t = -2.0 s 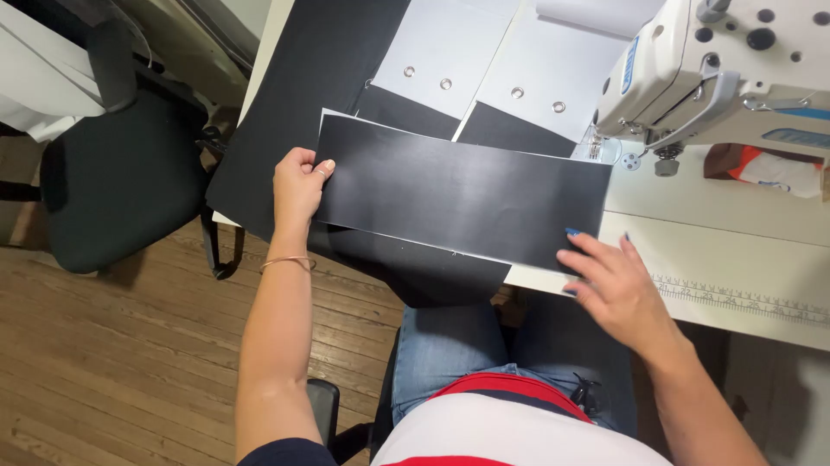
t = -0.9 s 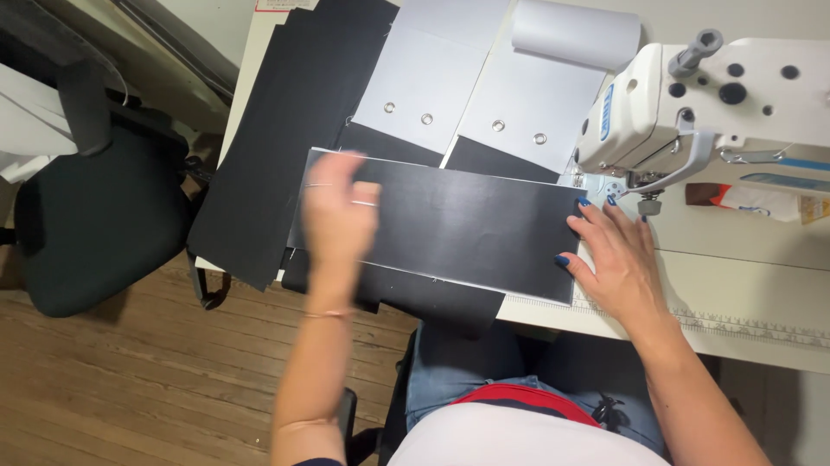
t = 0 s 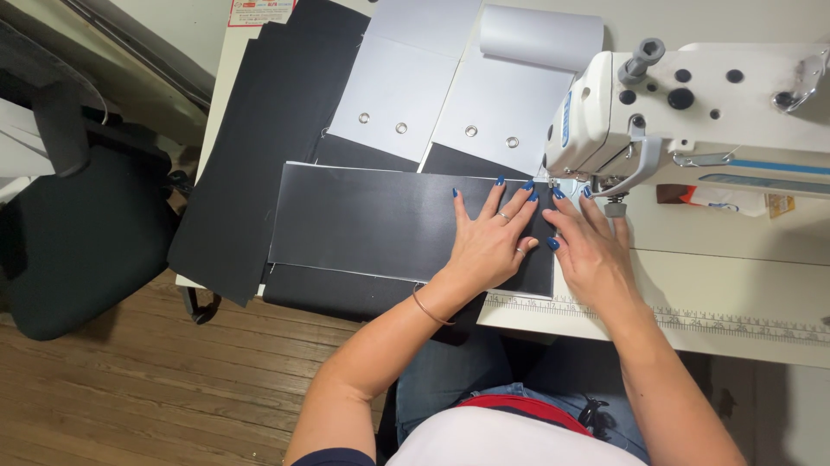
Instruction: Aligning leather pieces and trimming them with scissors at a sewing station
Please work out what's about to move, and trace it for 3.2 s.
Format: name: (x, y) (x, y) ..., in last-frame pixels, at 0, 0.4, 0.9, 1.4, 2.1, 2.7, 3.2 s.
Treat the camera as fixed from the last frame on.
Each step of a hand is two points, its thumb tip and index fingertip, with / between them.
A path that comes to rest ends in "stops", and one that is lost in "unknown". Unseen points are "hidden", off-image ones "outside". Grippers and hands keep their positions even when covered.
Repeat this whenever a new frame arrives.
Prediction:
left hand: (533, 238)/(534, 201) (531, 239)/(532, 201) (535, 241)/(540, 203) (544, 248)/(539, 202) stops
right hand: (556, 238)/(548, 215) (578, 239)/(587, 209) (579, 228)/(564, 213) (554, 243)/(557, 213) (556, 247)/(558, 219) (556, 241)/(553, 214) (687, 234)/(665, 206)

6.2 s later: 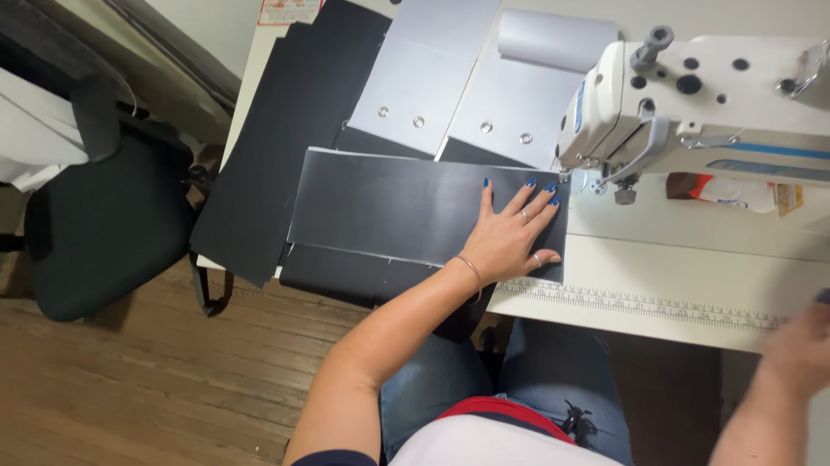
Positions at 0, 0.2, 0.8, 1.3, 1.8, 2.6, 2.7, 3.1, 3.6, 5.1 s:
left hand: (557, 258)/(554, 208) (534, 266)/(542, 249) (530, 261)/(536, 254) (541, 252)/(539, 251) (536, 265)/(538, 265) (531, 268)/(524, 270) (532, 269)/(524, 270) (533, 263)/(536, 260) stops
right hand: (814, 290)/(806, 308) (652, 285)/(637, 264) (585, 267)/(554, 260) (582, 269)/(552, 262) (589, 268)/(556, 264) (576, 273)/(546, 267) (577, 273)/(546, 267) (578, 275)/(547, 269) (582, 273)/(554, 275) (579, 267)/(549, 260)

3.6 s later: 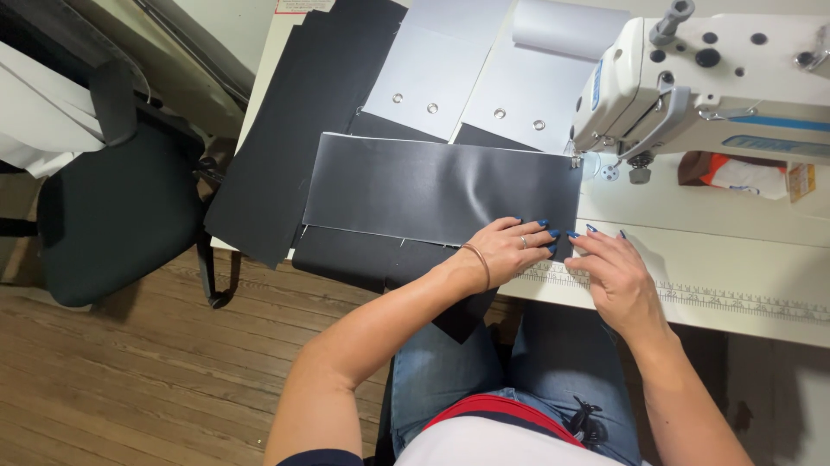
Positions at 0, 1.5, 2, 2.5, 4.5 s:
black rectangular leather piece with white backing: (444, 194) (446, 190) (446, 187) (444, 184) (452, 162)
left hand: (542, 256)/(547, 252) (541, 251)/(549, 247) (539, 247)/(550, 244) (537, 238)/(549, 239) (545, 215)/(558, 216)
right hand: (597, 264)/(569, 265) (594, 258)/(564, 250) (593, 254)/(565, 249) (687, 208)/(667, 183) (828, 277)/outside

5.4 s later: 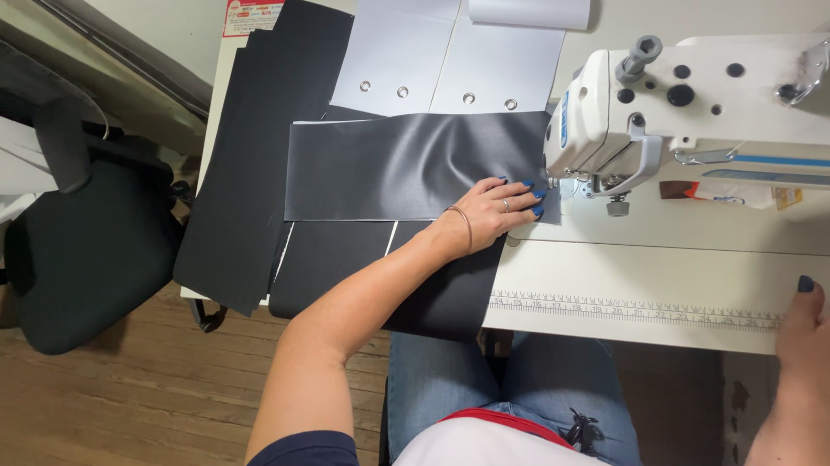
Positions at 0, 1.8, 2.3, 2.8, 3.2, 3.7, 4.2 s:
left hand: (516, 217)/(534, 217) (378, 192)/(376, 203) (465, 232)/(445, 195) (472, 234)/(451, 199) (469, 227)/(448, 193) (540, 244)/(538, 207) (547, 248)/(545, 210)

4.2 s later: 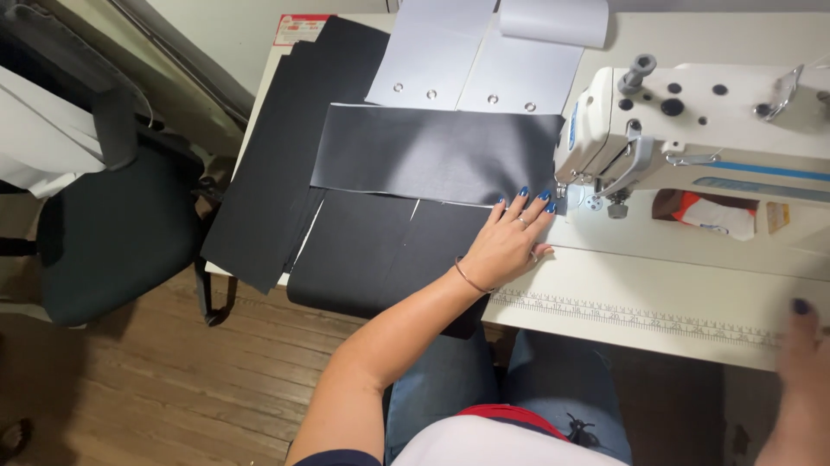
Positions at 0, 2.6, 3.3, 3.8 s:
left hand: (549, 249)/(550, 214) (539, 207)/(543, 211) (526, 200)/(539, 197) (516, 291)/(562, 258)

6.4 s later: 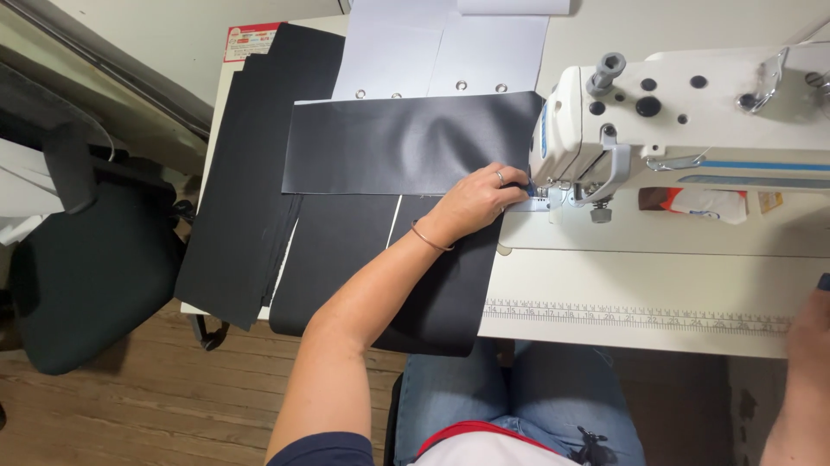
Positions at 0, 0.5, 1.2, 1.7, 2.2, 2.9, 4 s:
black rectangular leather piece with white backing: (412, 145) (411, 144) (407, 144) (407, 139) (407, 154) (402, 248) (440, 255)
left hand: (516, 194)/(524, 198) (509, 188)/(522, 192) (502, 195)/(520, 193) (488, 136)/(498, 125) (541, 95)/(527, 86) (495, 137)/(480, 134) (442, 187)/(419, 197)

